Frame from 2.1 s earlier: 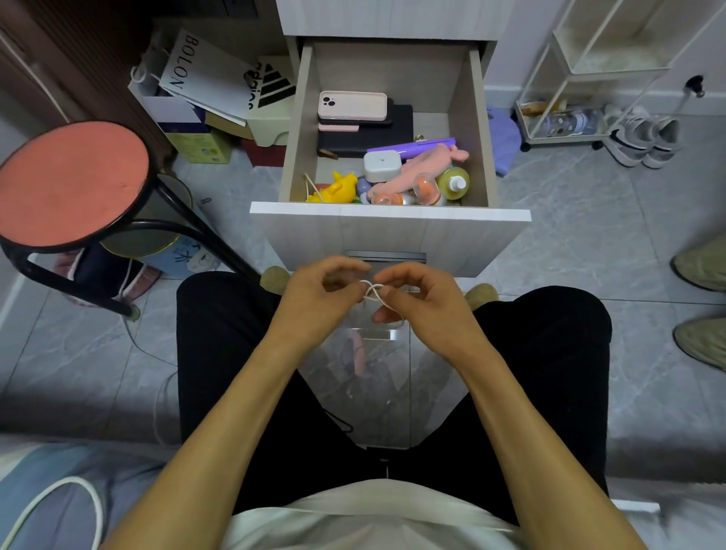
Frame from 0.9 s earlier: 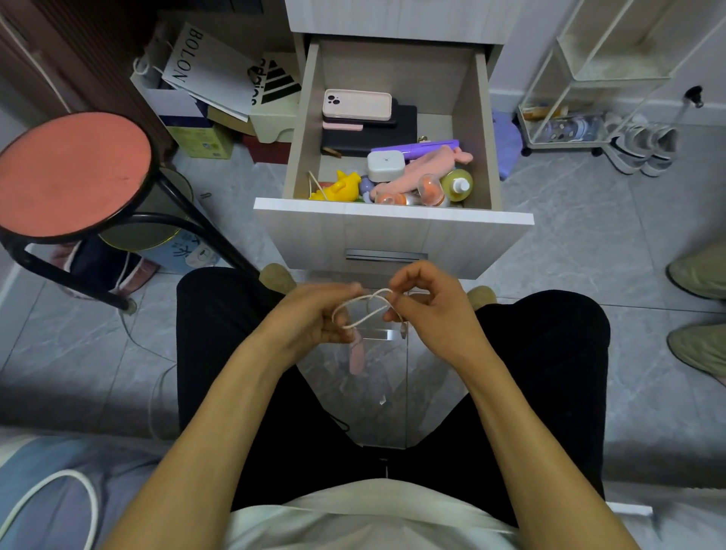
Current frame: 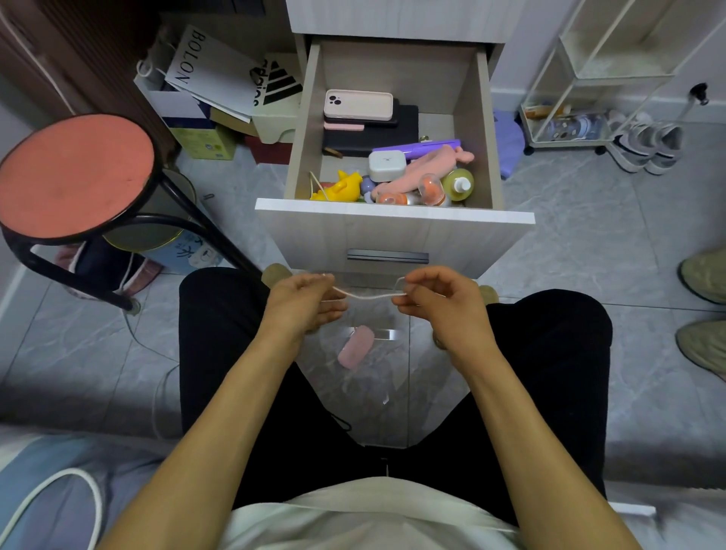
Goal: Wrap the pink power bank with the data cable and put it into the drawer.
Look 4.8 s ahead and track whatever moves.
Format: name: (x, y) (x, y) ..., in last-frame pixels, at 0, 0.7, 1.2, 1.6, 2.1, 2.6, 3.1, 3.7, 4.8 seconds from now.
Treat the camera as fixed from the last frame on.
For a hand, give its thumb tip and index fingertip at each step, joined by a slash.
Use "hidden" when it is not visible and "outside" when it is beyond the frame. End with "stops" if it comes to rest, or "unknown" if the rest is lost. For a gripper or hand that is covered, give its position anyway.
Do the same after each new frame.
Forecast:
pink oval power bank: (356, 347) (372, 353) (396, 354) (416, 354) (388, 334) (425, 335) (390, 313) (351, 305) (368, 252)
thin white data cable: (370, 297) (386, 284) (380, 271) (377, 274) (360, 282) (372, 271) (391, 283) (350, 279) (377, 291)
left hand: (332, 275)/(333, 281) (378, 286)/(384, 283) (368, 265)/(377, 272) (371, 271)/(373, 282) (322, 265)/(322, 269) (311, 260)/(319, 266) (368, 276)/(373, 288) (336, 274)/(345, 281) (356, 272)/(350, 247)
right hand: (411, 286)/(406, 281) (393, 294)/(388, 282) (388, 278)/(387, 291) (382, 274)/(379, 285) (398, 293)/(397, 304) (424, 297)/(420, 314) (403, 303)/(407, 309) (358, 305)/(361, 273) (391, 256)/(397, 246)

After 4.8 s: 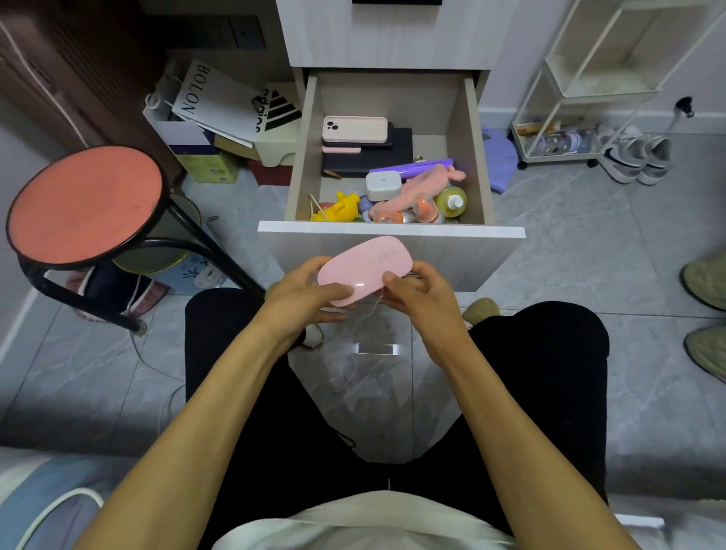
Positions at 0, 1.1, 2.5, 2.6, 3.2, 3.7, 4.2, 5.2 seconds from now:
pink oval power bank: (364, 270) (348, 261) (362, 308) (363, 291) (368, 314) (341, 263) (358, 299) (364, 205)
thin white data cable: (373, 306) (364, 273) (365, 302) (362, 292) (367, 299) (346, 269) (364, 295) (365, 203)
left hand: (353, 289)/(347, 265) (336, 270)/(334, 256) (345, 309)/(350, 288) (345, 298)/(347, 275) (349, 309)/(360, 296) (320, 269)/(324, 258) (335, 291)/(343, 276) (334, 204)/(341, 197)
right hand: (386, 273)/(391, 262) (386, 284)/(385, 308) (378, 269)/(380, 282) (386, 292)/(379, 296) (364, 268)/(370, 278) (365, 304)/(361, 317) (371, 269)/(376, 275) (385, 200)/(388, 196)

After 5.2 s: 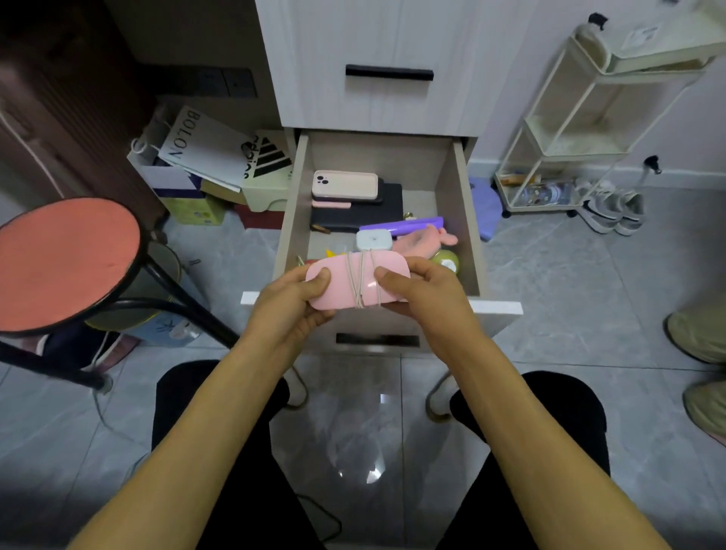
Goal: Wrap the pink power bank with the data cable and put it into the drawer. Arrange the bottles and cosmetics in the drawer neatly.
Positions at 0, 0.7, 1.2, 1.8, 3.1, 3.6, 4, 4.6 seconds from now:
pink oval power bank: (358, 280) (360, 184) (343, 181) (344, 175) stops
thin white data cable: (360, 279) (363, 183) (343, 180) (344, 174) stops
yellow spray bottle with white cap: (446, 261) hidden hidden hidden (435, 240) (420, 228) (417, 202) (407, 180)
left hand: (326, 273)/(333, 265) (326, 179)/(324, 182) (329, 176)/(330, 180) (329, 177)/(326, 182) (403, 259)/(397, 253) (391, 243)/(389, 232) (422, 213)/(414, 194) (418, 191)/(401, 180)
right hand: (380, 272)/(382, 265) (378, 176)/(381, 177) (356, 169)/(365, 176) (364, 177)/(371, 183) (443, 233)/(434, 219) (435, 213)/(434, 205) (455, 174)/(453, 172) (455, 195)/(448, 186)

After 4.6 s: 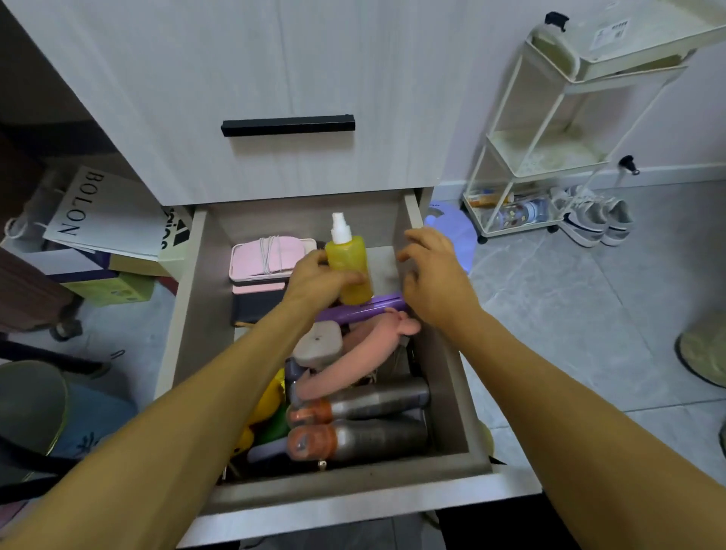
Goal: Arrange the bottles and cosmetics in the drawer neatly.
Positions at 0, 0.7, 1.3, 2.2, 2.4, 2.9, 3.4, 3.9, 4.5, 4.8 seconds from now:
yellow spray bottle with white cap: (348, 264) (382, 240) stops
small perfume bottle with gold bear cap: hidden hidden hidden (270, 367) (281, 379) (270, 372) (269, 377) (264, 376) (276, 391) (256, 396)
small perfume bottle with gold bear cap: hidden hidden hidden hidden hidden hidden hidden (320, 389) (328, 406) (323, 415)
pink plush headband: (361, 357) (361, 357) (361, 357) (361, 357) (361, 357) (342, 301) (343, 305) stops
left hand: (365, 278)/(342, 261) (382, 264)/(373, 266) (358, 302)/(372, 297) (280, 373)/(285, 342) (291, 395)/(298, 361) (277, 376)/(284, 349) (283, 385)/(284, 359) (275, 383)/(278, 357) (281, 400)/(277, 363) (260, 404)/(257, 369)
right hand: (415, 277)/(405, 264) (419, 271)/(409, 248) (410, 290)/(405, 280) (349, 363)/(361, 366) (366, 394)/(350, 377) (345, 373)/(341, 369) (322, 406)/(344, 381) (326, 395)/(334, 359) (324, 403)/(345, 342) (331, 413)/(334, 357)

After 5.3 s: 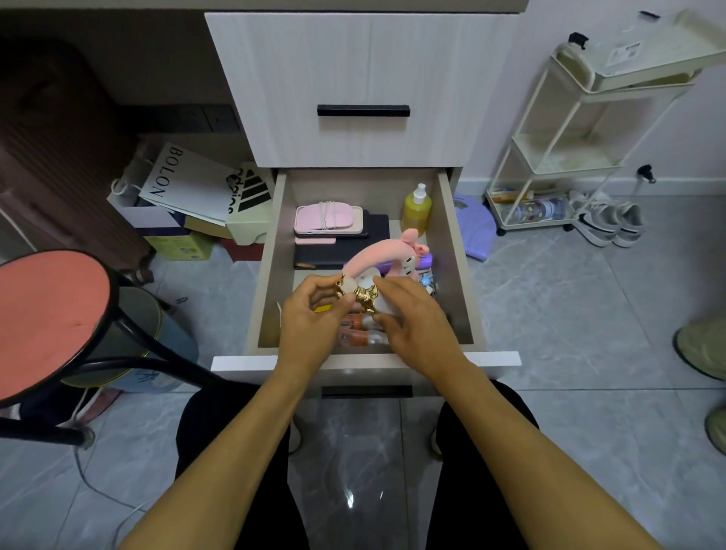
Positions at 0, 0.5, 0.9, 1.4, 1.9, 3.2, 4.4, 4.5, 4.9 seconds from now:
small perfume bottle with gold bear cap: (348, 286) (360, 266) (383, 214) (369, 192) (413, 216) (426, 208) (427, 214) stops
small perfume bottle with gold bear cap: (377, 299) (384, 290) (389, 253) (381, 218) (414, 235) (424, 235) stops
pink plush headband: (385, 252) (385, 252) (386, 262) (389, 275) (409, 290) (409, 290) (380, 317) (375, 319) (372, 311)
small white square box: hidden hidden hidden hidden hidden hidden (357, 279) (346, 272) (329, 269)
left hand: (351, 296)/(345, 283) (366, 300)/(357, 265) (387, 260)/(386, 235) (382, 220)/(373, 199) (410, 235)/(409, 225) (432, 212)/(429, 197) (365, 299)/(351, 268) (358, 288)/(341, 259) (330, 289)/(322, 262)
right hand: (379, 317)/(377, 280) (378, 298)/(382, 267) (400, 255)/(397, 229) (423, 249)/(410, 254) (441, 243)/(432, 241) (445, 236)/(442, 223) (393, 298)/(398, 281) (391, 301)/(395, 284) (365, 323)/(362, 299)

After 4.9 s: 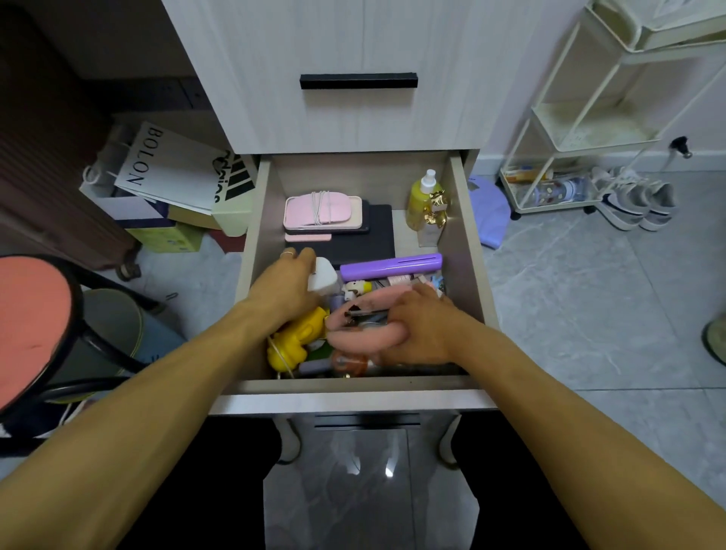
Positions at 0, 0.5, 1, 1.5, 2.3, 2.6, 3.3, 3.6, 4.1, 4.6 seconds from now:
pink plush headband: (372, 329) (384, 301) (374, 312) (378, 275) (341, 281) (311, 269) stops
small white square box: (321, 276) (316, 280) (309, 288) stops
left hand: (323, 298)/(313, 267) (308, 300)/(307, 272) (298, 303)/(303, 279) (334, 287)/(327, 253) (279, 291)/(289, 279) (359, 320)/(379, 313) (403, 311)/(393, 309) (410, 279)/(399, 274) (397, 288)/(397, 286) (403, 303)/(417, 292)
right hand: (364, 347)/(360, 313) (392, 320)/(404, 294) (381, 332)/(367, 300) (399, 288)/(393, 261) (411, 308)/(396, 298) (458, 346)/(445, 334) (447, 318)/(437, 294) (452, 319)/(444, 309) (448, 314)/(441, 306) (448, 313)/(440, 311)

